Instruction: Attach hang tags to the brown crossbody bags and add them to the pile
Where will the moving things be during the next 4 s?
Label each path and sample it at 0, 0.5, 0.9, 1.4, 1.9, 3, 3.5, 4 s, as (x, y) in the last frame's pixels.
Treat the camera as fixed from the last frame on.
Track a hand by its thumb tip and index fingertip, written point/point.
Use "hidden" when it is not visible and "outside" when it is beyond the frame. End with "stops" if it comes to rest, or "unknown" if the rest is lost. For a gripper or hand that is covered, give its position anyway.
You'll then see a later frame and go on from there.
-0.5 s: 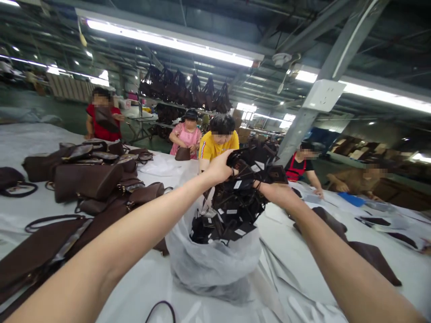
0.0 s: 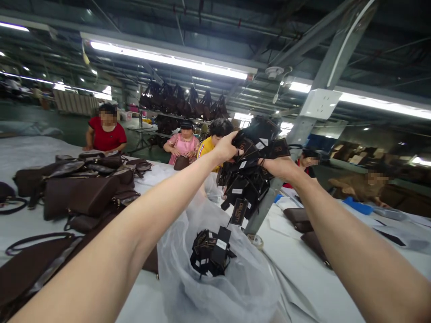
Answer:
bunch of black hang tags: (251, 169) (248, 168) (248, 173) (246, 173) (243, 174) (241, 174) (237, 168) (215, 200)
left hand: (241, 154)/(245, 136) (239, 154)/(241, 136) (238, 161)/(241, 144) (237, 162)/(239, 146) (236, 165)/(238, 151) (234, 164)/(236, 147) (231, 161)/(232, 144) unknown
right hand: (248, 155)/(249, 142) (244, 156)/(245, 143) (245, 163)/(244, 153) unknown

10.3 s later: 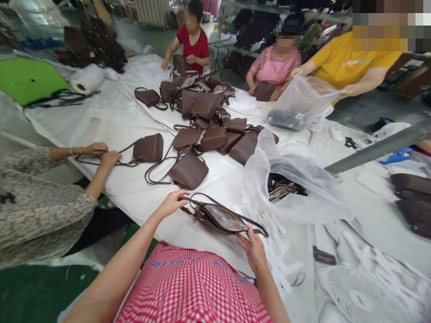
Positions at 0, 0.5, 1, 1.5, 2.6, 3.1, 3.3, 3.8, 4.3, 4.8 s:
brown crossbody bag: (221, 219) (220, 230) (219, 229) (219, 229) (221, 229) (221, 229) (221, 229) (224, 230) (219, 232) (219, 233)
single black hang tag: hidden hidden hidden hidden (248, 258) (198, 256) (215, 247) (236, 210) hidden hidden
left hand: (188, 202)/(191, 196) (173, 202)/(180, 200) (165, 200)/(164, 192) (179, 213)/(180, 210) (212, 253)/(207, 262) (191, 249)/(191, 255) (193, 234)/(193, 241) (203, 222)/(208, 214) (201, 223)/(209, 215) (202, 219)/(208, 214)
right hand: (250, 228)/(245, 222) (251, 241)/(243, 239) (261, 243)/(257, 254) (282, 188)/(280, 185) (272, 256)/(269, 243) (195, 253)/(196, 264) (211, 245)/(212, 252) (231, 210)/(232, 214) (207, 209)/(208, 212) (207, 209)/(207, 212)

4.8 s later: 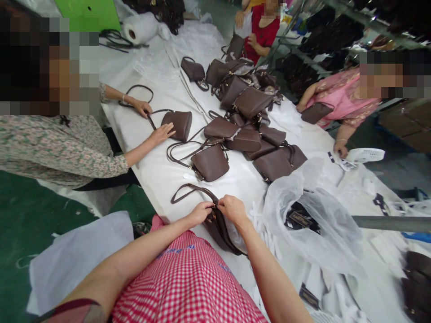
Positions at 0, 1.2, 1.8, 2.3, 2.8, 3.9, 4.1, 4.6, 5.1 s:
single black hang tag: hidden hidden hidden hidden hidden hidden hidden (232, 208) (217, 195)
left hand: (211, 212)/(218, 210) (208, 198)/(210, 199) (210, 194)/(210, 195) (210, 194)/(211, 192) (212, 200)/(213, 196) (211, 197)/(209, 197) (210, 199)/(209, 198) (207, 195)/(208, 193) (210, 193)/(212, 190)
right hand: (222, 205)/(219, 207) (222, 200)/(219, 202) (213, 197)/(210, 199) (213, 197)/(211, 199) (215, 196)/(213, 199) (215, 197)/(214, 200) (216, 195)/(214, 198) (230, 214)/(228, 207) (221, 189)/(222, 191)

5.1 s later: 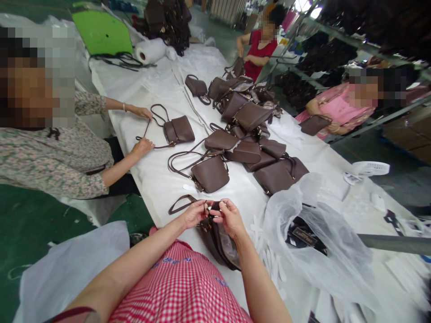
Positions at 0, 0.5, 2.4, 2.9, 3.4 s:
brown crossbody bag: (222, 242) (213, 238) (231, 241) (239, 247) (243, 256)
single black hang tag: (215, 208) (205, 208) (195, 225) (208, 234) (211, 241)
left hand: (208, 205)/(211, 202) (201, 203)/(204, 201) (214, 198)/(213, 198) (215, 198)/(222, 185) (222, 218)/(219, 215)
right hand: (220, 202)/(221, 204) (206, 202)/(203, 206) (233, 280)/(219, 267) unknown

